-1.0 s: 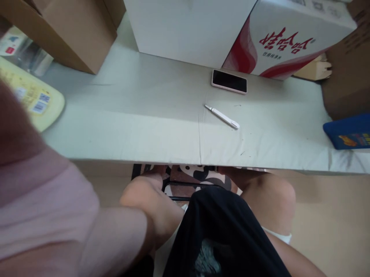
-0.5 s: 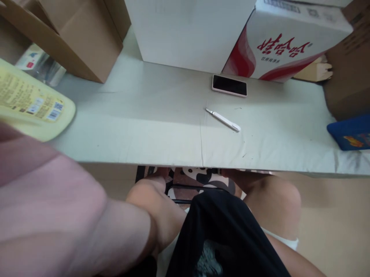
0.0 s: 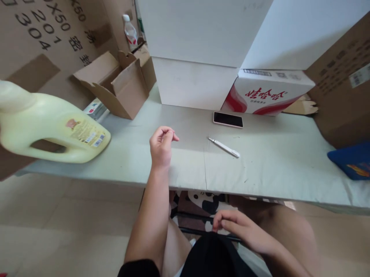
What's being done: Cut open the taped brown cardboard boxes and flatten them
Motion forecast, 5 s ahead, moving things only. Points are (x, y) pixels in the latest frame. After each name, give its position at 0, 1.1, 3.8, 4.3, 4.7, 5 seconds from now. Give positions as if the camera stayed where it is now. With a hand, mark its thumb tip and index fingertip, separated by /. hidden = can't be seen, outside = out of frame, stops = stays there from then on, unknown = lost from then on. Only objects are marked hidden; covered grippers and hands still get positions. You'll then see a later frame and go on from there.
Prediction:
small brown cardboard box: (116, 86) (125, 90) (214, 146) (211, 145) (209, 145) (212, 147)
left hand: (172, 131)/(172, 134) (136, 135)/(132, 136) unknown
right hand: (216, 216)/(215, 227) (124, 106)/(126, 99) (250, 160)/(246, 154) (250, 159)/(242, 151) (250, 160)/(241, 149) (249, 157)/(245, 147)

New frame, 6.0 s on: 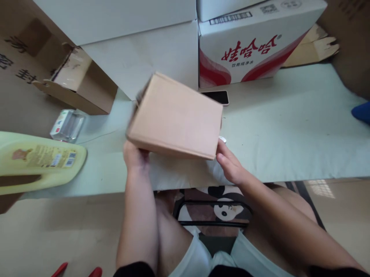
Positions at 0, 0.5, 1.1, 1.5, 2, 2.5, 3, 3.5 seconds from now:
white utility knife: (223, 140) (223, 140) (223, 140) (223, 140) (215, 139) (209, 138) (219, 127) (242, 140)
small brown cardboard box: (176, 119) (179, 118) (176, 120) (176, 120) (168, 135) (178, 145) (176, 142) (175, 133)
left hand: (140, 132)/(145, 128) (169, 141)/(183, 155) (145, 136)/(144, 138) (143, 133)/(139, 129) unknown
right hand: (214, 157)/(201, 138) (212, 157)/(207, 130) (212, 145)/(209, 130) (211, 140)/(219, 114) (199, 152)/(196, 140) (219, 146)/(217, 140) (224, 139)/(221, 139) (249, 145)/(244, 142)

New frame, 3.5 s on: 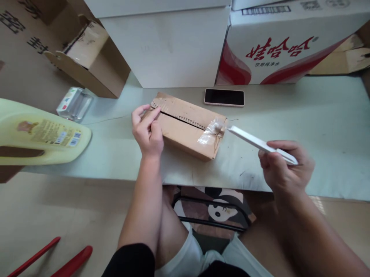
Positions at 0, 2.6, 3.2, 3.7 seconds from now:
white utility knife: (260, 144) (240, 125) hidden hidden
small brown cardboard box: (186, 127) (203, 130) (211, 125) (217, 122)
left hand: (154, 122)/(161, 109) (163, 122)/(169, 118) (180, 133)/(183, 131) (179, 129)/(189, 135)
right hand: (267, 151)/(261, 146) (226, 163)/(242, 127) (226, 153)/(251, 122) (227, 148)/(268, 120)

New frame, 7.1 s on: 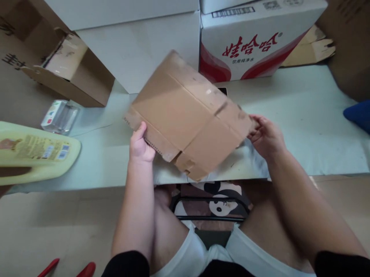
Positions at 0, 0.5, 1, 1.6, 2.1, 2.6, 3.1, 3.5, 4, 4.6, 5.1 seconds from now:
small brown cardboard box: (188, 115) (204, 128) hidden hidden hidden hidden hidden hidden hidden hidden hidden
small brown cardboard box: (75, 72) (75, 72) (75, 72) (75, 72) (75, 72) (80, 79) (157, 144) (178, 137) (189, 142) (182, 143) (181, 145)
left hand: (147, 122)/(149, 118) (151, 120)/(157, 119) (154, 122)/(160, 124) (139, 124)/(146, 126) (98, 134)/(103, 135) (86, 139)/(88, 141) (70, 143)/(75, 140) (111, 124)/(109, 105) (136, 119)/(150, 121) (111, 124)/(128, 140) (138, 122)/(138, 120)
right hand: (251, 119)/(245, 120) (243, 151)/(243, 152) unknown

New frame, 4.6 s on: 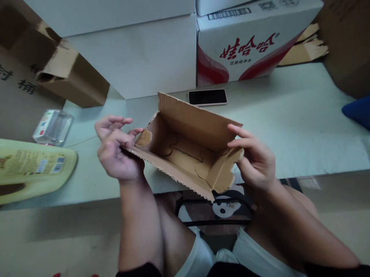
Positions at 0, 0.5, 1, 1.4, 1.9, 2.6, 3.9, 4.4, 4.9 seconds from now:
white utility knife: (225, 132) (225, 132) (225, 132) (225, 132) (225, 132) hidden (237, 122) (297, 148) (265, 180)
small brown cardboard box: (185, 150) (183, 152) (185, 150) (185, 150) (181, 122) (203, 131) (189, 136) (194, 138) (195, 137)
left hand: (109, 138)/(129, 152) (138, 133)/(138, 130) (149, 127)/(152, 126) (145, 132)/(150, 127) (137, 123)/(146, 126) (187, 145)/(183, 151) (155, 127)/(155, 121) (159, 127)/(159, 121) (159, 127)/(160, 121)
right hand: (234, 153)/(226, 150) (223, 151)/(217, 137) (221, 157)/(216, 151) (228, 153)/(219, 134) (219, 164)/(206, 143) (237, 142)/(229, 136) (237, 133)/(237, 125) (318, 149)/(295, 158) (252, 180)/(248, 186)

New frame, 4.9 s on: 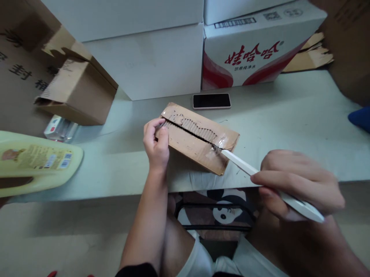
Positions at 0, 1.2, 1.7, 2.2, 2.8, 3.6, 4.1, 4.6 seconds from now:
white utility knife: (267, 182) (262, 174) (247, 131) (239, 131) hidden hidden hidden hidden
small brown cardboard box: (198, 139) (197, 139) (189, 139) (185, 145) (201, 126) (202, 139) (204, 138) (197, 146)
left hand: (164, 128)/(165, 122) (163, 128)/(164, 123) (153, 126)/(152, 121) (146, 129)/(147, 125) (159, 129)/(167, 127) (165, 130)/(172, 135) (167, 132)/(162, 127) unknown
right hand: (254, 182)/(250, 187) (257, 173)/(254, 180) (235, 140)/(238, 132) (223, 153)/(209, 138) (227, 150)/(239, 122) (234, 137)/(237, 149) (246, 137)/(238, 141) (239, 138)/(234, 142)

